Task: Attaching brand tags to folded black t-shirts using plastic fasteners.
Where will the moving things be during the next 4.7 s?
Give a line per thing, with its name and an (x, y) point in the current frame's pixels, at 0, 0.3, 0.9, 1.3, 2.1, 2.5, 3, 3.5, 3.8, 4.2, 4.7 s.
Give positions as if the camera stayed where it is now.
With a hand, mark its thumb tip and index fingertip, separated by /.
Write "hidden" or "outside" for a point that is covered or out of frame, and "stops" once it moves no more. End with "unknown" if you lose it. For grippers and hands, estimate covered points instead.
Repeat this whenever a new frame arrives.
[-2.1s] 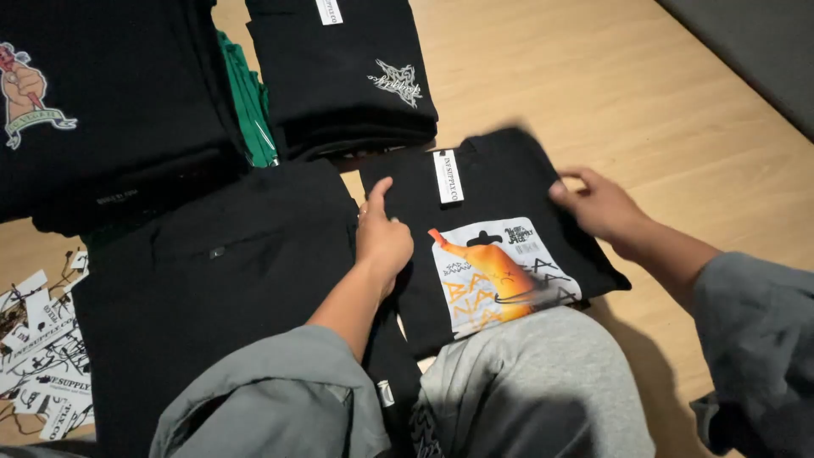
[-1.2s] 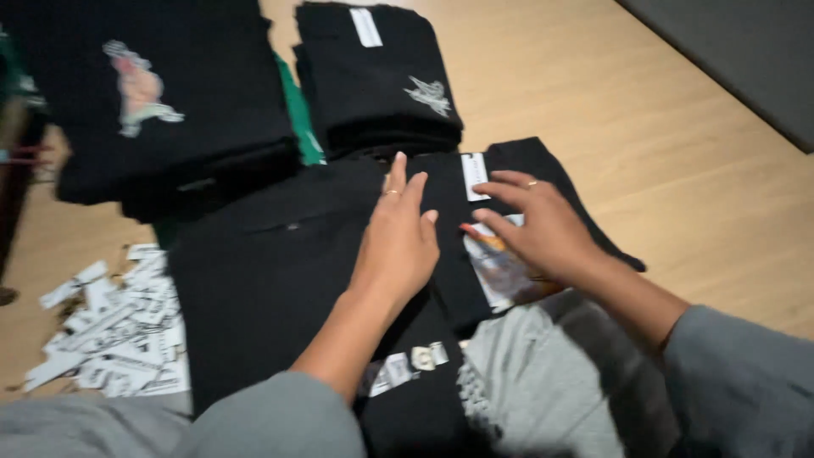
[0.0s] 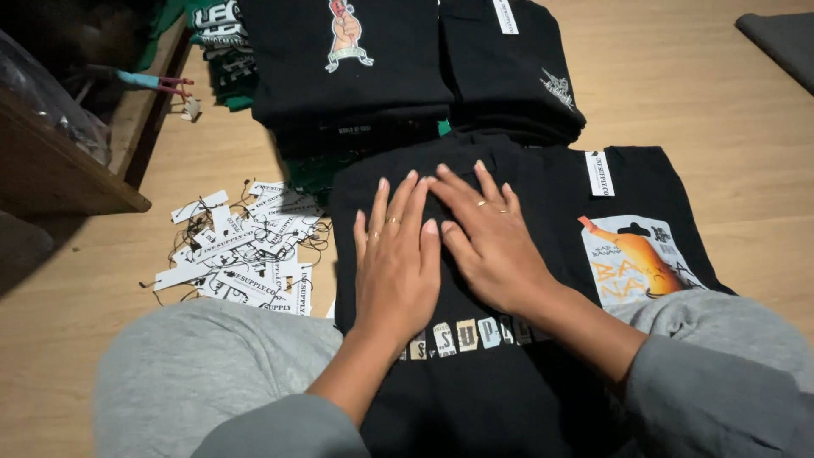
white brand tag with black string fastener: hidden hidden hidden hidden (274, 239) (332, 265) (333, 262) (335, 262) (334, 261) (330, 268) (332, 275)
left hand: (432, 228)/(426, 184) (418, 226)/(394, 180) (299, 265)/(302, 263) (304, 272)/(308, 272) (431, 191)/(417, 203) (469, 197)/(450, 216) (470, 197)/(461, 204) (451, 207)/(451, 190) (442, 196)/(443, 185) (474, 205)/(461, 212) (449, 191)/(441, 207)
right hand: (447, 229)/(429, 185) (448, 231)/(421, 189) (453, 230)/(425, 190) (450, 228)/(425, 188) (447, 228)/(431, 190) (447, 231)/(452, 195) (455, 209)/(456, 201) (471, 206)/(464, 212) (476, 207)/(465, 215) (482, 207)/(465, 219) (477, 206)/(467, 222)

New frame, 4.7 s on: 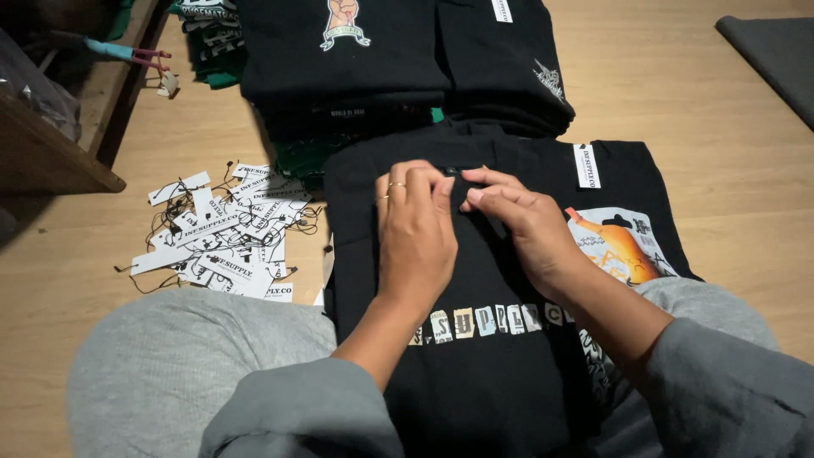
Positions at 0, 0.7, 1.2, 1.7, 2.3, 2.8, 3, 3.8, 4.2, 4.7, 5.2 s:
left hand: (449, 179)/(440, 195) (444, 169)/(437, 173) (430, 168)/(424, 173) (434, 170)/(427, 173) (433, 171)/(429, 175) (438, 172)/(431, 178) (441, 172)/(435, 176) (436, 171)/(435, 169) (443, 168)/(435, 174) (446, 170)/(442, 170) (445, 169)/(442, 168)
right hand: (475, 195)/(463, 210) (462, 193)/(461, 176) (450, 170)/(454, 157) (453, 170)/(455, 159) stops

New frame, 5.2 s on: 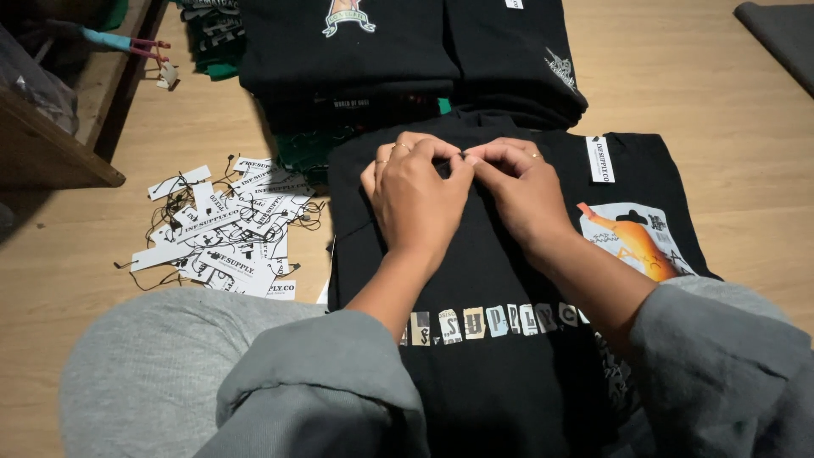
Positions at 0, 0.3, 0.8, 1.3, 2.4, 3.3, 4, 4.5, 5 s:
white brand tag with black string fastener: hidden hidden hidden hidden (351, 222) (470, 203) (468, 207) (475, 209) (483, 198)
left hand: (456, 160)/(453, 159) (458, 163)/(452, 163) (457, 159)/(452, 164) (458, 161)/(452, 153) (459, 161)/(453, 160) (469, 156)/(432, 114) (464, 191)/(453, 163) (483, 199)/(460, 154) (458, 218)/(468, 160)
right hand: (469, 161)/(469, 155) (470, 159)/(471, 154) (472, 156)/(472, 155) (475, 156)/(473, 155) (552, 147)/(554, 145) (479, 180)/(483, 161) (503, 161)/(502, 162) (502, 158)/(502, 161) (497, 178)/(489, 170)

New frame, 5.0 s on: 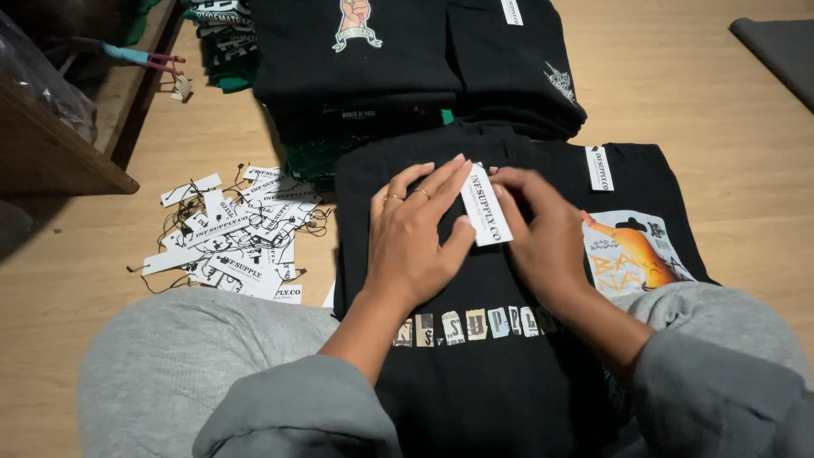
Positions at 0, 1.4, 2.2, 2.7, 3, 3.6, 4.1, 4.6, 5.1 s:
white brand tag with black string fastener: (485, 205) (454, 187) (468, 208) (466, 208) (467, 208) (465, 208) (466, 207) (465, 206) (480, 204)
left hand: (460, 224)/(470, 169) (447, 203)/(456, 163) (461, 202)/(465, 168) (453, 190)/(464, 169) (453, 192)/(463, 169) (453, 192)/(463, 169) (447, 188)/(463, 167) (446, 188)/(462, 167) (468, 207)/(463, 166)
right hand: (498, 187)/(490, 179) (480, 181)/(482, 175) (474, 228)/(492, 205) (469, 220)/(483, 221) (470, 227)/(477, 224) (465, 236)/(503, 234) (481, 226)/(495, 180) (483, 218)/(481, 186) (496, 234)/(491, 175)

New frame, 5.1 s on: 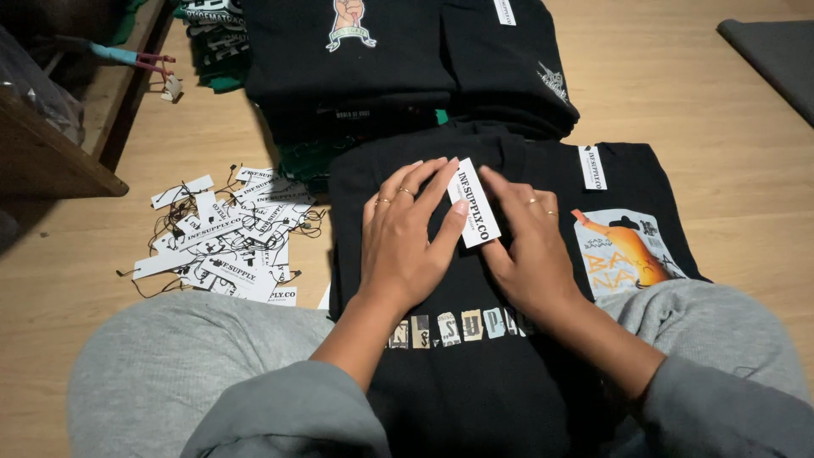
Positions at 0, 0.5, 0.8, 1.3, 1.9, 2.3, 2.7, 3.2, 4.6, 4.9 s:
left hand: (462, 207)/(456, 166) (455, 208)/(456, 166) (454, 205)/(456, 166) (453, 203)/(456, 169) (454, 201)/(456, 168) (454, 203)/(455, 168) (455, 211)/(446, 153) (448, 207)/(438, 166) stops
right hand: (490, 234)/(483, 175) (469, 219)/(470, 205) (467, 219)/(468, 195) (468, 224)/(460, 206) (457, 219)/(448, 215) (463, 234)/(469, 215) (473, 192)/(479, 146) (462, 200)/(465, 159) (456, 130)/(451, 122) (450, 144)/(447, 129)

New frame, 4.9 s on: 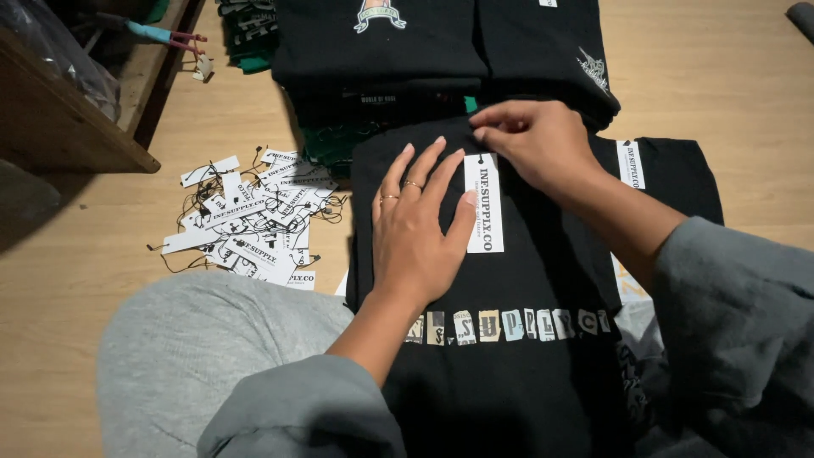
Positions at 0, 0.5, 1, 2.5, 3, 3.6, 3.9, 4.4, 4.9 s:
left hand: (471, 200)/(460, 156) (470, 200)/(461, 156) (486, 209)/(468, 148) (485, 227)/(455, 159) (458, 235)/(424, 181) (454, 234)/(421, 181) (445, 239)/(413, 187) (425, 231)/(381, 196) (458, 193)/(436, 149)
right hand: (478, 134)/(477, 118) (533, 109)/(521, 117) (521, 205)/(509, 185) (529, 232)/(528, 182) (515, 229)/(525, 181) (512, 231)/(520, 183) (517, 232)/(522, 184) (550, 222)/(568, 184) (542, 190)/(525, 134)

